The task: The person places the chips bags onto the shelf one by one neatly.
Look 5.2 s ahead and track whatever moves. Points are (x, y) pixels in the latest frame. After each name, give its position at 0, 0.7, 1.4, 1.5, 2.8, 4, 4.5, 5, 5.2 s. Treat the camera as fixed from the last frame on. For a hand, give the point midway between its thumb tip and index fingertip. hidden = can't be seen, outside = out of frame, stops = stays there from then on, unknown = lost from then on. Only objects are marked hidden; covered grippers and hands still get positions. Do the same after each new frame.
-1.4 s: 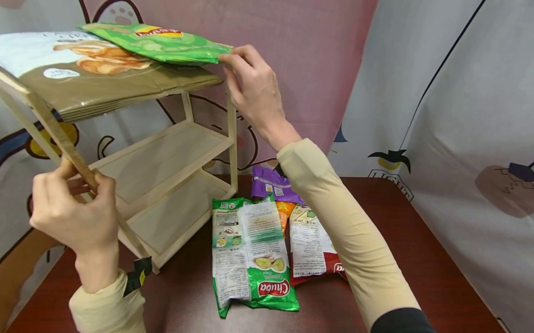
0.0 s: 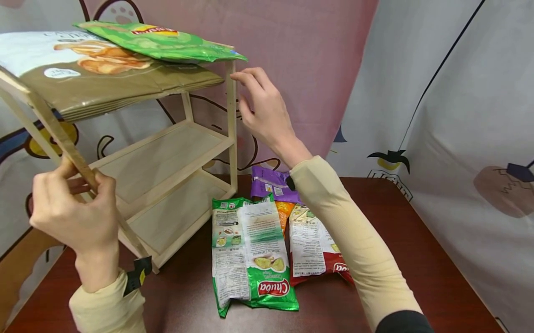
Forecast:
red Chuba cassava chips bag: (317, 241) (317, 241) (317, 241) (321, 240) (339, 217) (280, 206) (282, 217) stops

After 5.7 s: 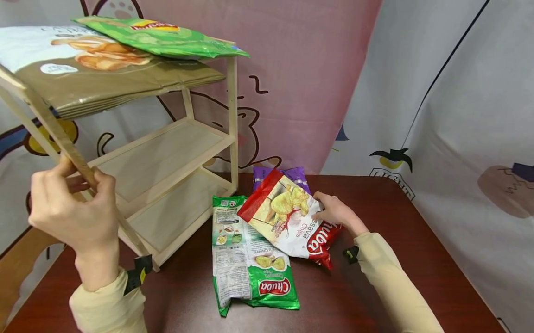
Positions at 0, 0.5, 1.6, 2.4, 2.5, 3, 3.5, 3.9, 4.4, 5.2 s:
red Chuba cassava chips bag: (289, 218) (299, 222) (304, 219) (316, 227) (317, 229) (318, 230) (319, 225) (322, 217) (313, 197) (242, 185)
right hand: (318, 209) (321, 202) (341, 212) (326, 190) (328, 189) (343, 210) (342, 198) (341, 184) (337, 165) (265, 141)

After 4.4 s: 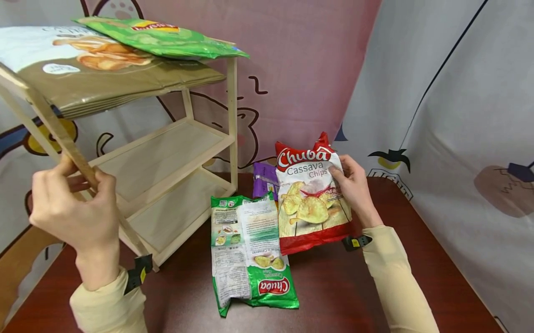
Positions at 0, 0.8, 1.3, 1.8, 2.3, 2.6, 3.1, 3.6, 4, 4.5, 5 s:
red Chuba cassava chips bag: (312, 197) (242, 185) (206, 180) (181, 186) (174, 183) (177, 184) (174, 186) (171, 183) (153, 176) (139, 165) (142, 165)
right hand: (335, 165) (265, 141) (227, 131) (193, 131) (188, 126) (190, 133) (201, 214) (202, 202) (192, 190) (171, 180) (171, 189)

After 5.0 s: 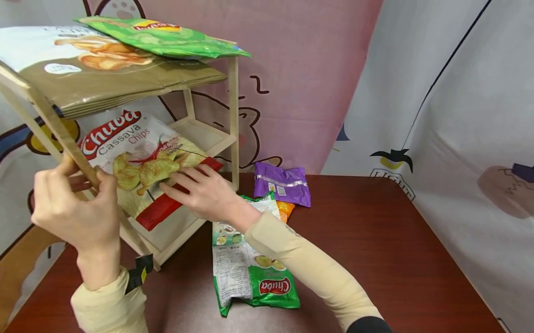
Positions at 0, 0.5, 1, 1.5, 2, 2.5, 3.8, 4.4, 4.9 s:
green Chuba cassava chips bag: (250, 254) (250, 254) (250, 254) (250, 254) (250, 254) (251, 251) (297, 186) (290, 182) (266, 215)
right hand: (172, 188) (175, 188) (187, 195) (229, 203) (276, 209) (281, 228) (337, 169) (312, 181) (265, 237)

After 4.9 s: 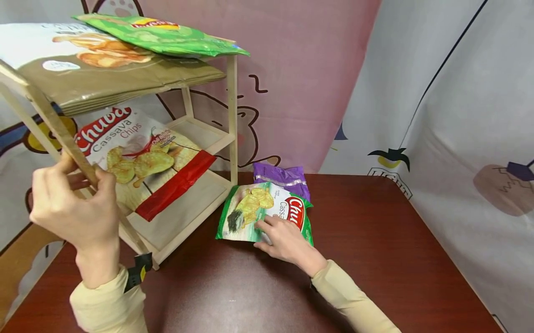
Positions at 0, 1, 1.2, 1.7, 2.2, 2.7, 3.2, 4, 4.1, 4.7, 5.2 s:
green Chuba cassava chips bag: (265, 214) (264, 220) (269, 223) (280, 230) (294, 246) (294, 248) (282, 244) (280, 223) (279, 219) (246, 190) (207, 168)
right hand: (263, 236) (302, 216) (305, 211) (300, 190) (290, 197) (311, 230) (303, 221) (307, 193) (308, 187) (284, 144) (244, 123)

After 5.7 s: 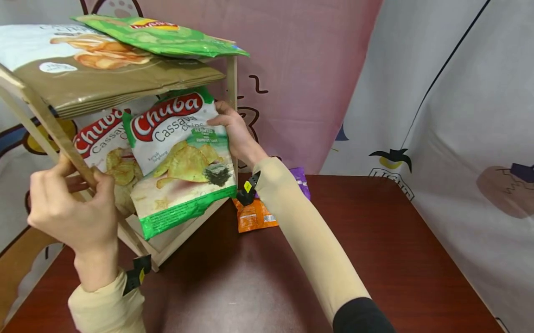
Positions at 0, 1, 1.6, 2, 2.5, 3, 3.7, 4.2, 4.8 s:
green Chuba cassava chips bag: (180, 161) (193, 170) (193, 169) (197, 163) (199, 152) (202, 162) (197, 163) (196, 160) (189, 150)
right hand: (213, 115) (229, 151) (243, 181) (244, 153) (245, 140) (211, 132) (183, 148) (183, 138) (177, 115)

